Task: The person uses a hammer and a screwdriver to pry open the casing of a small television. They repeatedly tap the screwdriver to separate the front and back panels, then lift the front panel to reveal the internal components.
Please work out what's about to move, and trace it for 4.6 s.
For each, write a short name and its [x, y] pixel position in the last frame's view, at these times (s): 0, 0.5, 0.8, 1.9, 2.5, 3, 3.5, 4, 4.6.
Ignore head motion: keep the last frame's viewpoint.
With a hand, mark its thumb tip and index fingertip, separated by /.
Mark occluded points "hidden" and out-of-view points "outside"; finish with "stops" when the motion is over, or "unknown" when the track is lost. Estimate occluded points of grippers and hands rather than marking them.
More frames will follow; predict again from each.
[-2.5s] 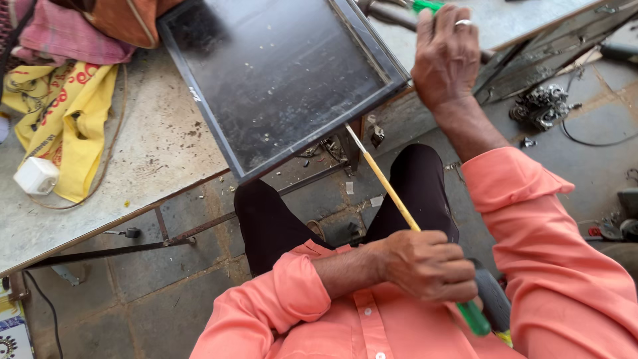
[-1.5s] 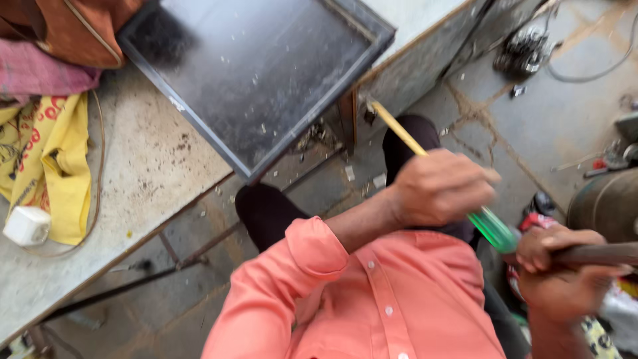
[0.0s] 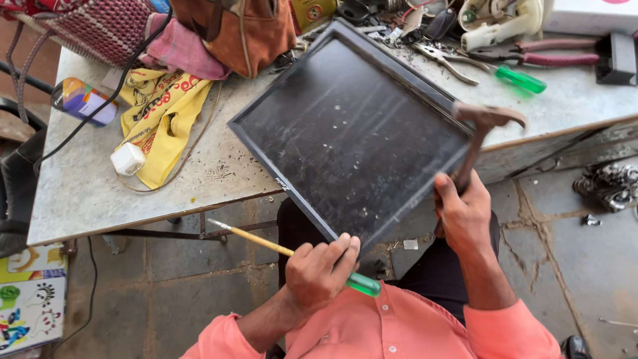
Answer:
small black flat-screen television: [349, 135] [326, 114] stops
long yellow-shaft screwdriver with green handle: [292, 253] [298, 234] [414, 278] [522, 216] [526, 216] [536, 209] [554, 201] [554, 191] [555, 207]
rusty claw hammer: [467, 168] [473, 142] [568, 231] outside outside outside outside outside outside
left hand: [356, 256]/[356, 238] [368, 224]/[353, 202] [506, 314]/[480, 325] [603, 269]/[593, 263] [608, 265]/[600, 256] [613, 247]/[605, 241] [633, 236]/[624, 232] [629, 214]/[618, 215] [635, 230]/[627, 232]
right hand: [439, 174]/[443, 183] [452, 153]/[452, 160] [542, 231]/[528, 235] outside outside outside outside outside outside/[626, 345]

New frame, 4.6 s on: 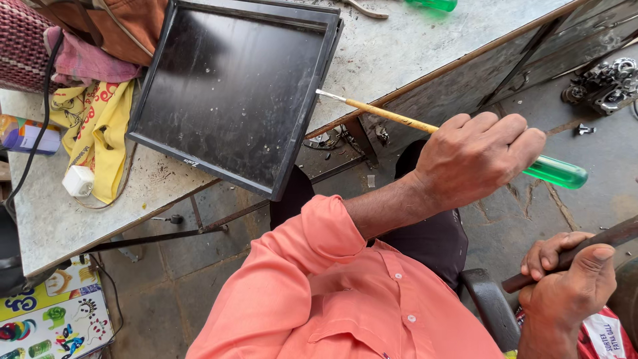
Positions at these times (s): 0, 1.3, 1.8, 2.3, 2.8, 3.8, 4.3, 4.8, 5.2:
long yellow-shaft screwdriver with green handle: [447, 134] [443, 129] [433, 134] [392, 140] [400, 159] [414, 203] [416, 196] [390, 182] [395, 197]
rusty claw hammer: [593, 247] [587, 275] [599, 280] [598, 242] [593, 241] [588, 335] [563, 307] [544, 286] [556, 174]
left hand: [528, 140]/[517, 145] [517, 134]/[503, 141] [510, 139]/[496, 147] [447, 152]/[442, 155] [465, 181]/[461, 181] [499, 234]/[463, 228] [478, 216]/[465, 222] [450, 200]/[440, 203] [476, 228]/[448, 229]
right hand: [604, 256]/[561, 256] [626, 283]/[571, 276] [576, 255]/[567, 274] [588, 254]/[570, 272] [586, 256]/[565, 270] [611, 288]/[584, 292] [588, 293]/[575, 292] [540, 299]/[550, 294] [541, 199]/[554, 189]

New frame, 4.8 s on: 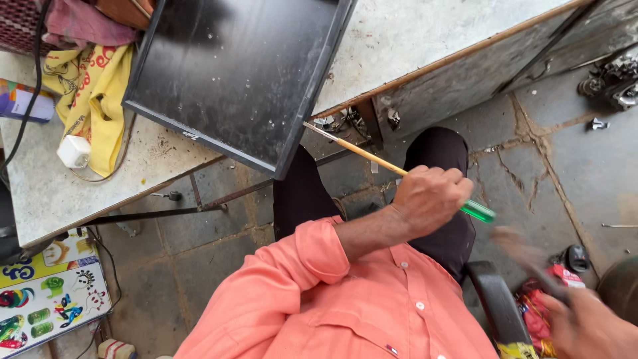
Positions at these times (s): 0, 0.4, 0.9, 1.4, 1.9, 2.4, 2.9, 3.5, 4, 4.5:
small black flat-screen television: [239, 58] [239, 58] [239, 58] [239, 58] [239, 60] [238, 65] [235, 69] [236, 74] [234, 78] [230, 78]
long yellow-shaft screwdriver with green handle: [399, 171] [406, 187] [406, 192] [449, 194] [397, 174] [422, 186] [434, 184] [399, 173] [429, 190] [430, 207]
rusty claw hammer: [550, 284] [584, 172] [444, 19] [441, 18] [441, 18] [441, 18] [441, 18] [441, 18] [441, 18] hidden
left hand: [461, 193]/[451, 196] [490, 224]/[461, 224] [459, 232]/[439, 213] [387, 185]/[371, 134] [305, 138]/[296, 118] [304, 138]/[297, 121] [304, 157]/[285, 129] [304, 150]/[292, 128] [309, 153]/[289, 135] [310, 152]/[289, 139]
right hand: [542, 295]/[552, 291] [557, 196]/[574, 187] [429, 34]/[454, 6] [460, 213]/[449, 179] [405, 187]/[401, 174] [450, 210]/[445, 190] [470, 212]/[464, 187] [414, 185]/[408, 173] [464, 219]/[461, 192] [461, 234]/[463, 209]

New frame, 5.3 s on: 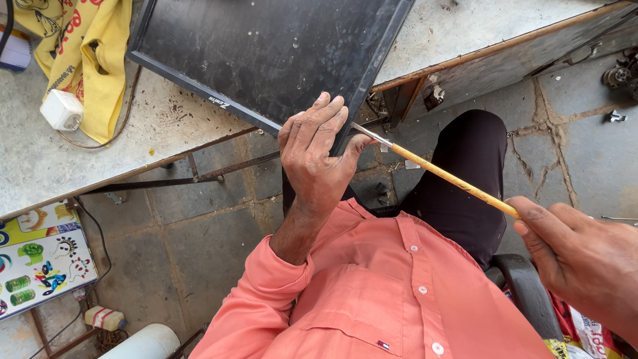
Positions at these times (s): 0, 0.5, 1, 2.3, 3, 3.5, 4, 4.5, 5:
long yellow-shaft screwdriver with green handle: [481, 195] [451, 164] [408, 154] [483, 181] [431, 168] [393, 157] [453, 164] [404, 162] [441, 197]
left hand: [371, 134]/[346, 113] [371, 132]/[344, 107] [369, 133]/[340, 105] [354, 130]/[339, 112] [347, 148]/[324, 123] [346, 140]/[329, 127] [343, 137]/[330, 135] [341, 137]/[328, 133] [337, 171]/[325, 134]
right hand: [518, 227]/[513, 198] [472, 181]/[468, 166] [418, 162]/[422, 162] [498, 194]/[520, 199] [415, 168]/[427, 171] [371, 146]/[377, 156] [413, 157]/[433, 165] [381, 154]/[393, 165] [394, 183]/[416, 190]

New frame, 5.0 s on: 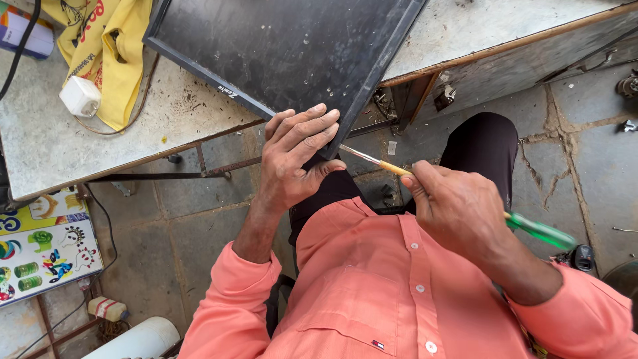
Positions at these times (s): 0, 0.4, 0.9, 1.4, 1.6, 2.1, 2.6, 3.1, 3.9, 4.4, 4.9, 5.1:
long yellow-shaft screwdriver with green handle: [451, 193] [402, 179] [435, 193] [420, 201] [388, 184] [433, 213] [417, 205] [418, 235] [446, 241] [473, 250] [461, 245] [461, 251]
left hand: [348, 165]/[337, 128] [346, 167]/[336, 128] [343, 169]/[333, 137] [338, 168]/[329, 134] [337, 165]/[326, 133] [333, 160]/[328, 134] [418, 202]/[441, 202] [420, 241]/[395, 212] [435, 244]/[408, 212] [460, 253]/[423, 215] [450, 255]/[412, 223] [447, 259]/[413, 227]
right hand: [403, 179]/[425, 186] [381, 170]/[392, 181] [399, 187]/[419, 195] [388, 189]/[405, 198] [369, 178]/[381, 187] [393, 198]/[395, 187] [417, 203]/[421, 151] outside outside/[622, 295] [607, 320]/[620, 305] outside/[637, 300] [607, 313]/[616, 301]

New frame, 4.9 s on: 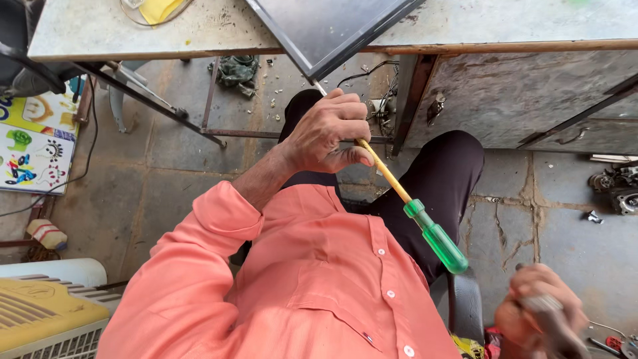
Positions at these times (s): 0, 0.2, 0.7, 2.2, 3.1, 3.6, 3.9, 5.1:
small black flat-screen television: [327, 18] [327, 18] [327, 18] outside outside stops
long yellow-shaft screwdriver with green handle: [388, 174] [387, 179] [383, 181] [458, 168] [446, 157] [449, 149] [446, 138] [468, 140]
rusty claw hammer: [546, 314] [524, 312] [458, 280] [497, 215] [485, 207] [502, 214] [507, 212] [513, 295]
left hand: [375, 174]/[355, 148] [373, 179]/[355, 151] [372, 177]/[350, 152] [433, 46]/[418, 19] [440, 141]/[454, 134] [446, 212]/[466, 181] [448, 213]/[463, 187] [470, 207]/[484, 178]
right hand: [536, 322]/[527, 290] [498, 291]/[510, 287] [460, 270]/[470, 266] [455, 214]/[471, 226] [452, 207]/[456, 217] [471, 217]/[470, 226] [501, 214]/[482, 219] [494, 275]/[501, 280]

